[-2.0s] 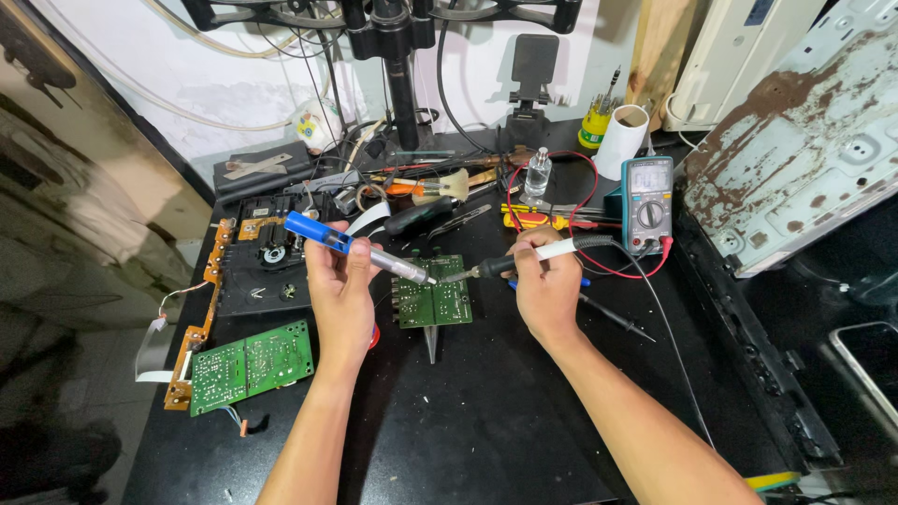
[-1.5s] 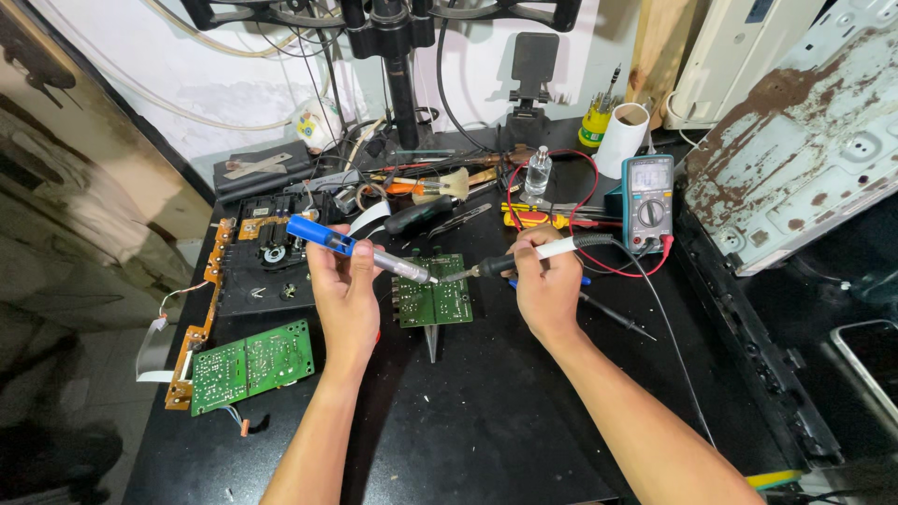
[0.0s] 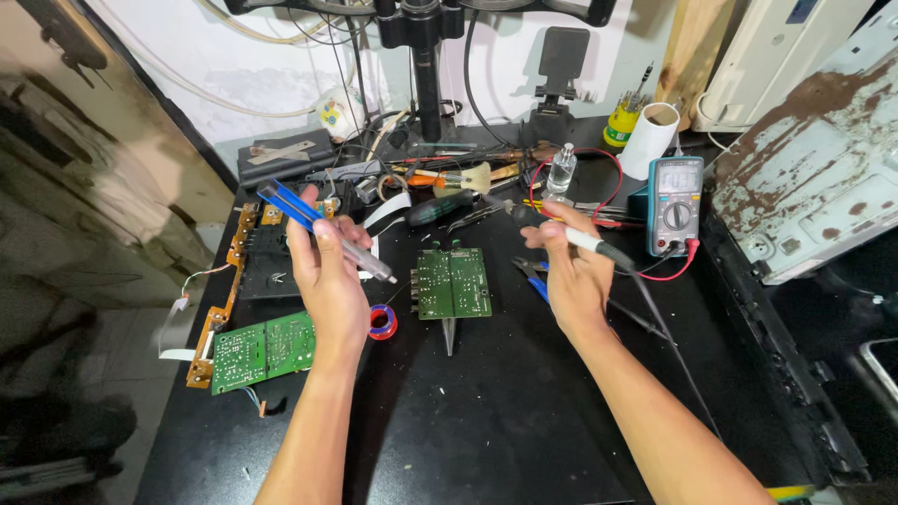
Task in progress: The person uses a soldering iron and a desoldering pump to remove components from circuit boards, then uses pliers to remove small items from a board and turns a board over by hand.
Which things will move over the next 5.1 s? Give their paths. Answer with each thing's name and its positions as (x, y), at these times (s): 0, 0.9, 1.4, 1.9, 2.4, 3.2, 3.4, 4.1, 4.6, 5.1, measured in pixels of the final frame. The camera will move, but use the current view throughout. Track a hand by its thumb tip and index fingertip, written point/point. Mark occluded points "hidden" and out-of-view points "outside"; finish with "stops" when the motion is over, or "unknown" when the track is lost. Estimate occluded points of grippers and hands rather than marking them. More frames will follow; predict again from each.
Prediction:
small square green circuit board: (453, 283) (455, 269) (463, 253) (467, 235) (470, 218) (480, 78) (462, 63) (431, 53) (436, 46) (441, 51)
blue and silver desoldering pump: (330, 234) (398, 254) (412, 259) (439, 279) (435, 266) (392, 157) (392, 158) (381, 158) (385, 158) (389, 163)
white and black soldering iron: (557, 230) (519, 240) (535, 220) (547, 211) (550, 201) (711, 10) (688, 40) (617, 112) stops
left hand: (319, 220)/(314, 191) (429, 270)/(413, 249) (455, 277)/(424, 227) (491, 295)/(422, 205) (498, 279)/(420, 192) (470, 166)/(408, 23) (456, 157)/(378, 29) (441, 145)/(351, 29) (446, 143)/(346, 29) (443, 146)/(352, 35)
right hand: (550, 224)/(546, 206) (485, 272)/(498, 237) (495, 259)/(519, 223) (505, 248)/(534, 213) (503, 244)/(535, 208) (767, 36)/(736, 2) (743, 40)/(711, 38) (617, 142)/(638, 109) (610, 145)/(633, 113) (608, 148)/(634, 114)

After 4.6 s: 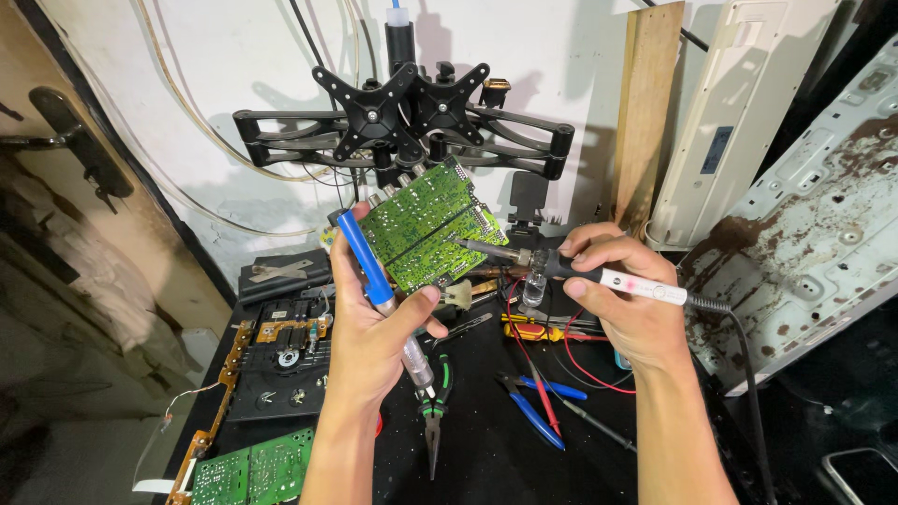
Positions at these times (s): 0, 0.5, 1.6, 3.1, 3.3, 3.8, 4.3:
small square green circuit board: (429, 230) (433, 232) (436, 227) (422, 230) (419, 233) (420, 221) (408, 230)
blue and silver desoldering pump: (386, 303) (389, 306) (399, 304) (412, 312) stops
white and black soldering iron: (564, 267) (566, 267) (596, 256) (540, 263) (529, 263) (555, 259) (524, 275)
left hand: (436, 292)/(361, 207) (434, 293)/(365, 210) (442, 289)/(367, 212) (455, 282)/(363, 243) (450, 279)/(359, 241) (448, 277)/(357, 240) (451, 280)/(357, 252)
right hand: (567, 293)/(582, 270) (567, 294)/(583, 270) (597, 278)/(615, 251) (538, 282)/(560, 269) (531, 286)/(551, 272) (561, 276)/(578, 261) (527, 290)/(546, 276)

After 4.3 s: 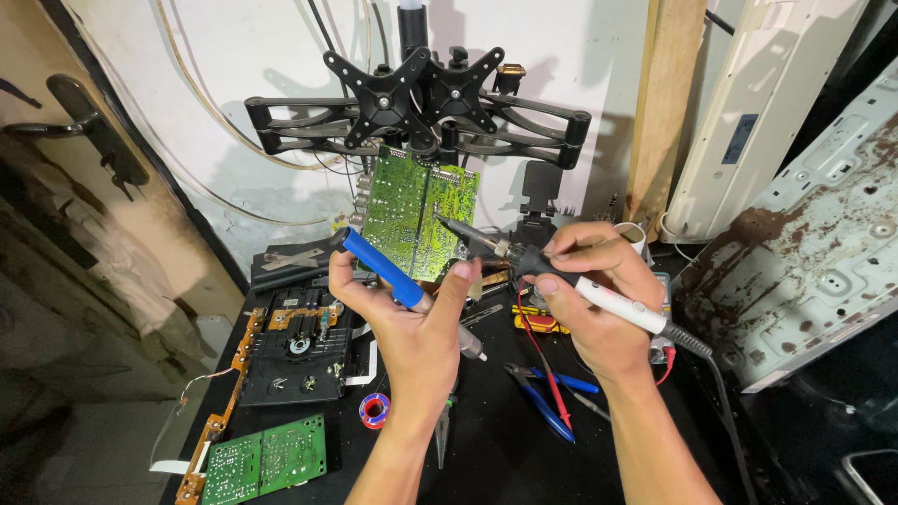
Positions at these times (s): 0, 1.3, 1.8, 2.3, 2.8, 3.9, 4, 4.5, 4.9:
small square green circuit board: (418, 217) (410, 224) (427, 211) (442, 208) (442, 208) (449, 217) (451, 219) (463, 225) (462, 225)
white and black soldering iron: (537, 265) (504, 278) (573, 255) (577, 255) (574, 255) (574, 254) (574, 252) (599, 250) (599, 251)
left hand: (462, 269)/(366, 240) (437, 266)/(363, 251) (434, 261)/(369, 232) (429, 258)/(369, 221) (428, 258)/(369, 216) (443, 262)/(386, 221) (440, 262)/(388, 218) (445, 261)/(403, 209) (445, 261)/(405, 209)
right hand: (540, 281)/(561, 267) (498, 293)/(530, 288) (582, 259)/(599, 254) (594, 254)/(611, 252) (590, 257)/(605, 258) (588, 254)/(608, 261) (591, 246)/(607, 263) (621, 243)/(630, 252) (626, 242)/(634, 252)

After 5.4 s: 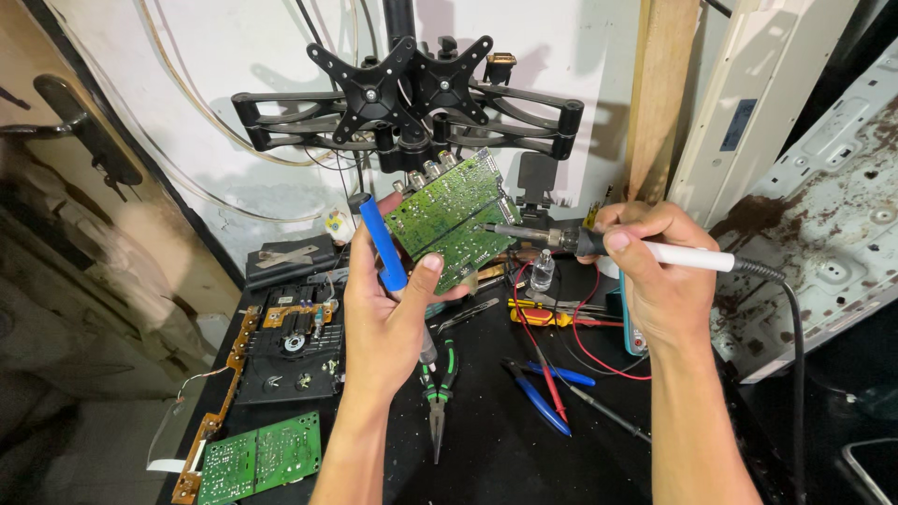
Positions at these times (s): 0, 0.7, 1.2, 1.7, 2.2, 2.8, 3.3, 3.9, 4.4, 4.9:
small square green circuit board: (452, 220) (459, 243) (463, 248) (465, 246) (465, 251) (464, 256) (462, 252) (459, 239) (459, 233) (456, 230)
white and black soldering iron: (595, 243) (590, 254) (588, 256) (590, 252) (587, 253) (585, 259) (589, 251) (590, 247) (589, 242) (584, 239)
left hand: (433, 256)/(399, 198) (434, 263)/(410, 204) (436, 268)/(416, 208) (435, 265)/(410, 203) (434, 267)/(412, 208) (437, 267)/(418, 210) (433, 265)/(412, 206) (433, 263)/(405, 204) stops

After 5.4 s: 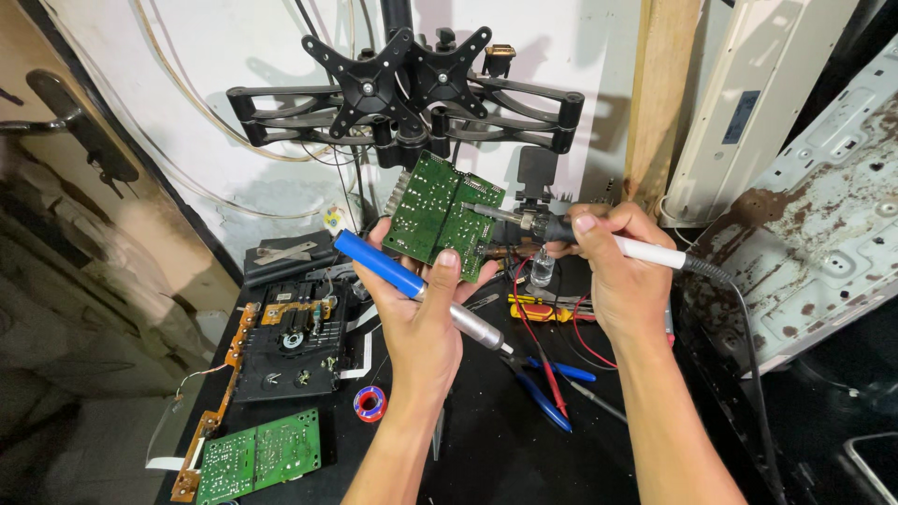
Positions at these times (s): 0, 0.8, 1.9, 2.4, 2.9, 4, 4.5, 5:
small square green circuit board: (443, 216) (471, 239) (452, 223) (449, 216) (444, 211) (447, 204) stops
blue and silver desoldering pump: (425, 293) (403, 287) (397, 285) (403, 284) stops
white and black soldering iron: (561, 230) (598, 242) (591, 239) (583, 236) (571, 235) stops
left hand: (449, 257)/(388, 218) (441, 260)/(415, 195) (436, 257)/(396, 194) (441, 254)/(392, 199) (445, 255)/(389, 209) (445, 256)/(390, 214) (437, 251)/(382, 209) (438, 252)/(385, 207)
right hand: (586, 220)/(595, 239) (622, 232)/(630, 244) (604, 249)/(622, 235) (589, 256)/(612, 236) (573, 249)/(598, 238) (591, 230)/(605, 234) (597, 235)/(615, 227) (591, 235)/(607, 235)

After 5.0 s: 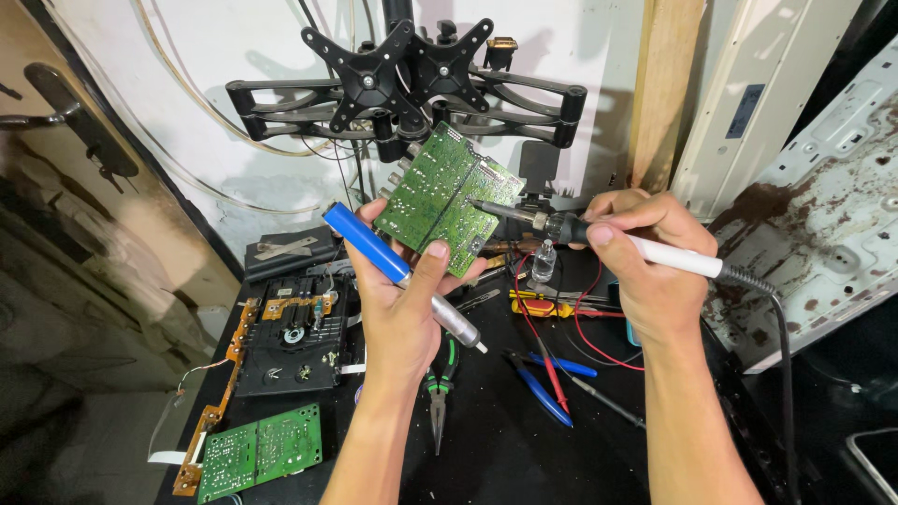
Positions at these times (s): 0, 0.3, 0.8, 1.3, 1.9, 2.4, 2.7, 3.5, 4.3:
small square green circuit board: (449, 199) (449, 198) (446, 200) (438, 196) (447, 199) (454, 207) (458, 210) (486, 274) (439, 356)
blue and silver desoldering pump: (407, 279) (408, 279) (403, 279) (405, 280) (402, 280) (403, 281) (408, 284) (421, 308) (406, 398)
white and black soldering iron: (578, 230) (578, 230) (579, 230) (569, 235) (590, 232) (596, 234) (633, 202) (598, 195) (515, 289)
left hand: (440, 246)/(386, 202) (442, 247)/(386, 202) (439, 248)/(386, 202) (439, 248)/(378, 206) (430, 243)/(379, 195) (422, 240)/(389, 192) (427, 244)/(394, 196) (459, 287)/(439, 242) (430, 360)/(403, 362)
right hand: (593, 229)/(610, 229) (595, 227)/(610, 229) (592, 230)/(611, 229) (577, 243)/(595, 230) (613, 222)/(621, 232) (628, 216)/(631, 230) (668, 210)/(659, 204) (586, 212)/(604, 183) (509, 296)/(513, 279)

